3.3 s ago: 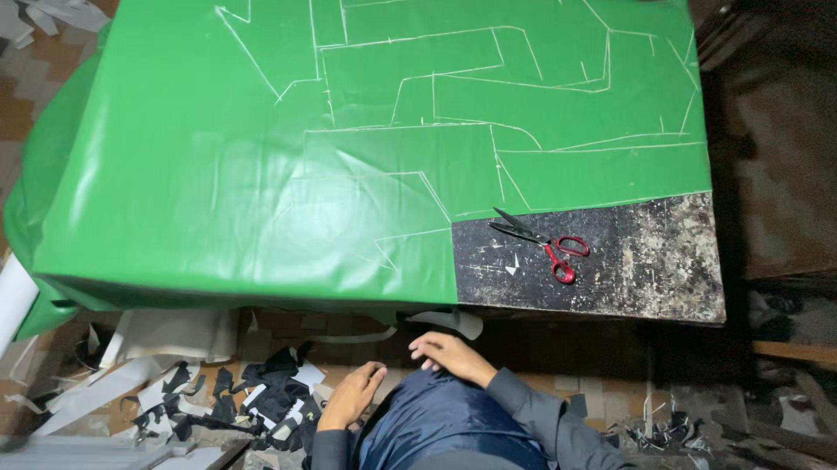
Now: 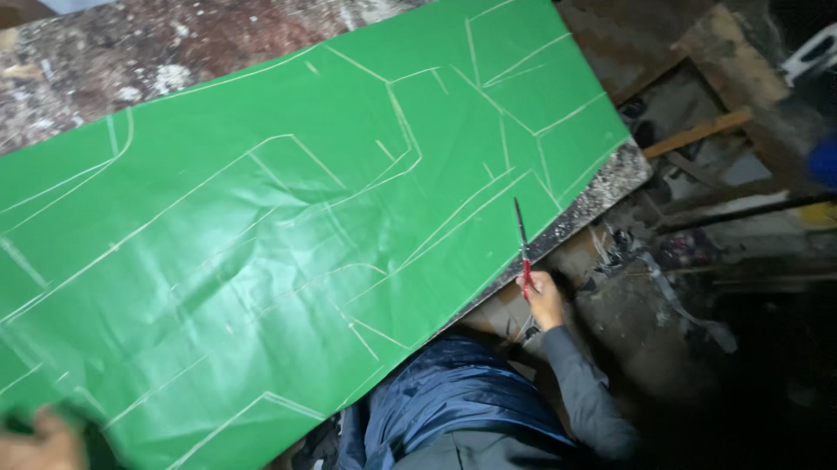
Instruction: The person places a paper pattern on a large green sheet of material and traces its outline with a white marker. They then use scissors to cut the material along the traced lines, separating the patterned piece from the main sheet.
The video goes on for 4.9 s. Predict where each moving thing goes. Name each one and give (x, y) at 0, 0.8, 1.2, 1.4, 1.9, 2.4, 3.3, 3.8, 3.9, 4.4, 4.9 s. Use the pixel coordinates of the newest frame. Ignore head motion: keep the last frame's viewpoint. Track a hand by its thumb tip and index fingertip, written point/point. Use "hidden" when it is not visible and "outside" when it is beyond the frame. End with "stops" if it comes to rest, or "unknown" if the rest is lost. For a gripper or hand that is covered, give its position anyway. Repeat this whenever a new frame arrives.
red-handled scissors: (524, 251) (521, 258) (529, 260) (531, 262) (591, 234) (634, 181) (612, 142) (605, 144) (602, 145) (592, 148) (588, 148)
large green sheet: (301, 242) (269, 246) (295, 224) (308, 212) (371, 179) (410, 209) (510, 160) (529, 122) stops
small green offcut with white backing: hidden (627, 170) (627, 170) (627, 170) (627, 170) (627, 170) (640, 155) (630, 160) stops
left hand: (63, 401)/(17, 411) (71, 322)/outside unknown
right hand: (514, 272)/(519, 269) (515, 277)/(517, 273) (522, 280)/(522, 275) (524, 282)/(523, 282) (587, 254)/(590, 263) (644, 202)/(660, 200) (637, 141)/(630, 142) (631, 142)/(620, 138) (627, 144)/(617, 141) (617, 144)/(615, 140) (612, 147)/(613, 136)

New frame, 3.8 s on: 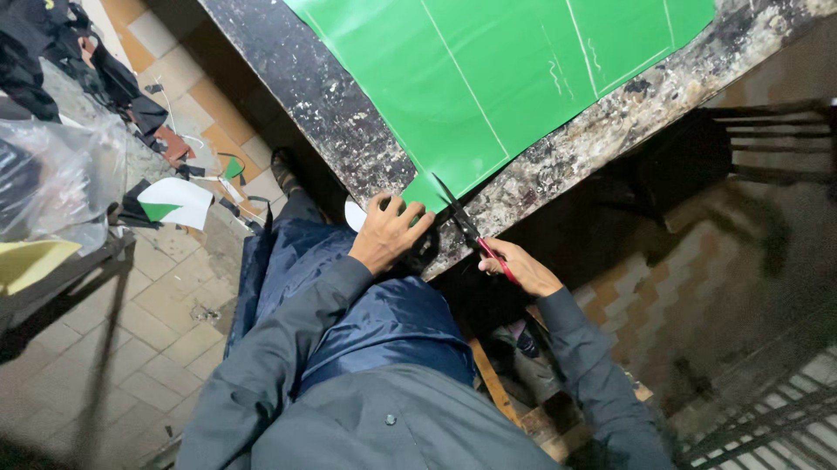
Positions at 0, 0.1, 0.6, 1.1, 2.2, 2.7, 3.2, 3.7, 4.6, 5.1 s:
red-handled scissors: (472, 232) (471, 232) (470, 227) (468, 213) (441, 170) (465, 194) (475, 216) (459, 207) (443, 175) (439, 170)
small green offcut with white backing: (421, 195) (418, 197) (416, 197) (412, 199) (398, 206) (308, 174) hidden hidden hidden hidden
left hand: (412, 230)/(429, 211) (414, 228)/(429, 211) (412, 230)/(431, 210) (417, 232)/(434, 213) (418, 244)/(435, 231) (361, 200)/(350, 173) (359, 124)/(372, 99) (368, 101)/(376, 91) (363, 118)/(370, 102) (370, 108)/(360, 102)
right hand: (475, 265)/(483, 259) (473, 264)/(480, 259) (475, 260)/(482, 262) (469, 245)/(486, 251) (442, 194)/(457, 207) (475, 218)/(482, 236) (488, 242)/(491, 257) (468, 228)/(471, 243) (450, 192)/(467, 211) (444, 191)/(465, 209)

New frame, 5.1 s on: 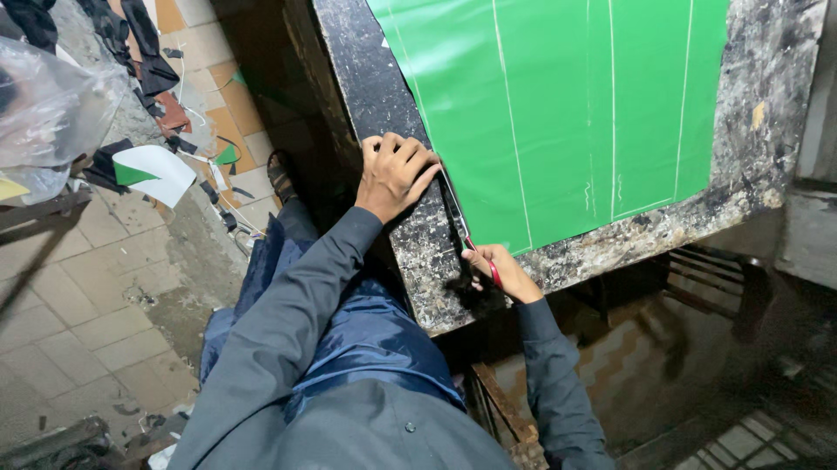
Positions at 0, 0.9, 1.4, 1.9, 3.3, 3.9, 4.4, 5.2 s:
red-handled scissors: (464, 231) (468, 222) (462, 202) (453, 177) (418, 47) (410, 84) (402, 71) (373, 82)
large green sheet: (556, 111) (556, 111) (556, 111) (556, 111) (556, 111) (556, 111) (556, 111) outside
left hand: (436, 168)/(430, 160) (435, 158)/(427, 151) (436, 163)/(426, 156) (434, 173)/(425, 166) (436, 189)/(427, 180) (359, 34)/outside (363, 22)/(364, 2) outside
right hand: (464, 252)/(477, 273) (469, 246)/(477, 266) (457, 226)/(470, 244) (458, 199)/(466, 224) (425, 75)/(438, 116) (410, 114)/(424, 142) (402, 105)/(418, 131) (358, 107)/(369, 137)

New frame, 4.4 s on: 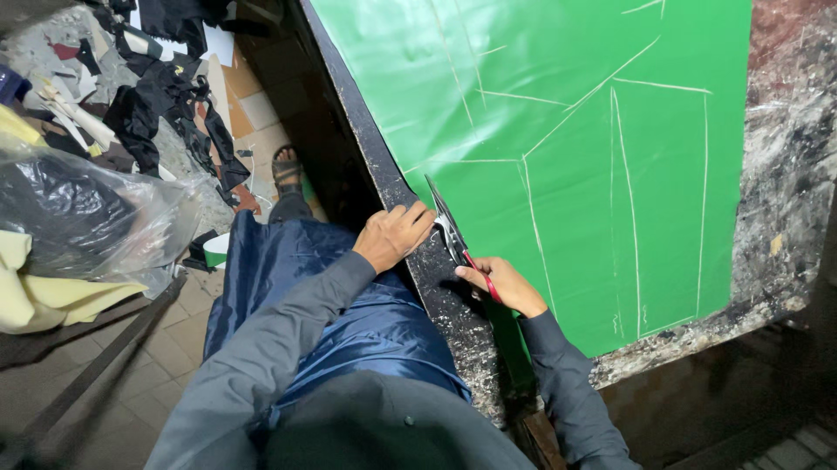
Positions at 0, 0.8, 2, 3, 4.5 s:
red-handled scissors: (456, 239) (436, 261) (376, 233) (361, 199) (387, 187)
large green sheet: (556, 144) (518, 162) (408, 93) (443, 51) (454, 8)
left hand: (429, 228)/(429, 216) (380, 171)/(374, 161) (352, 154)/(357, 148) (362, 126)/(364, 119) (352, 87)/(362, 93)
right hand: (459, 272)/(471, 286) (427, 290)/(435, 305) (343, 236)/(339, 259) (329, 196)/(311, 219) (356, 176)/(336, 189)

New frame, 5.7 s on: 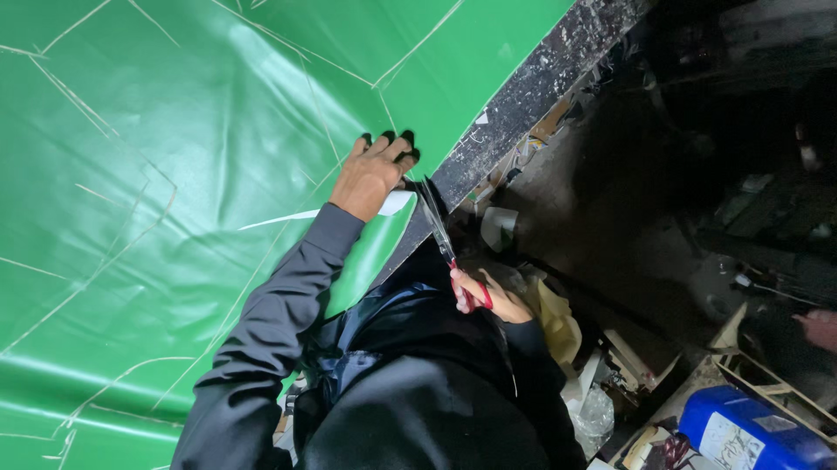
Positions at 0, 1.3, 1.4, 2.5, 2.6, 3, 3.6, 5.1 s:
red-handled scissors: (442, 244) (426, 226) (427, 225) (431, 215) (430, 213) (428, 202) (423, 171) outside
left hand: (399, 180)/(410, 161) (390, 184)/(398, 174) (388, 185)/(398, 175) (387, 184)/(396, 175) (388, 185)/(397, 176) (389, 185)/(398, 177) (390, 184)/(399, 173) (575, 17)/outside
right hand: (456, 272)/(462, 296) (432, 247)/(435, 267) (432, 248)/(435, 268) (424, 247)/(442, 258) (423, 244)/(437, 256) (422, 232)/(441, 244) (418, 200)/(433, 218) outside

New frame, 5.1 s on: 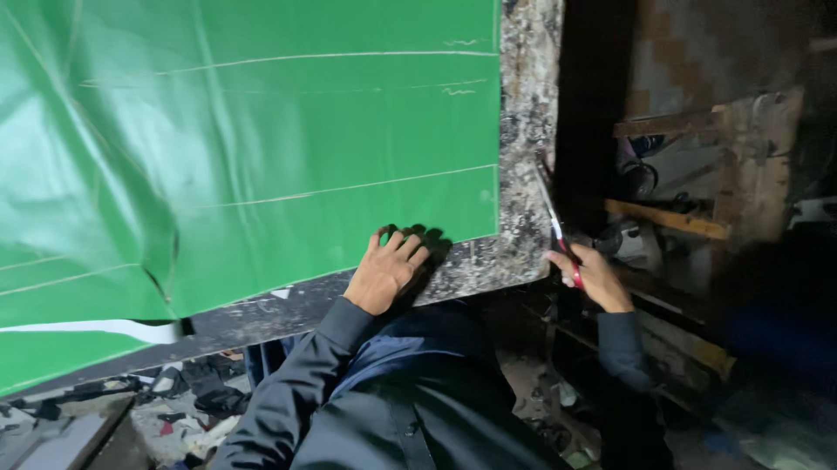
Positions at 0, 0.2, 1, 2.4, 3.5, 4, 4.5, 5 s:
red-handled scissors: (557, 226) (545, 239) (493, 279) (501, 262) (527, 205) (544, 153) (521, 146) (519, 148)
left hand: (412, 268)/(421, 249) (447, 248)/(467, 227) (464, 242)/(462, 228) (455, 249)/(474, 236) (459, 241)/(468, 222) (468, 235)/(471, 215) (472, 234)/(476, 216) (475, 234)/(481, 217)
right hand: (550, 257)/(554, 265) (550, 267)/(547, 277) (493, 301)/(494, 309) (484, 279)/(487, 290) (534, 228)/(541, 241) (566, 177)/(579, 162) (550, 166)/(564, 152) (548, 177)/(551, 152)

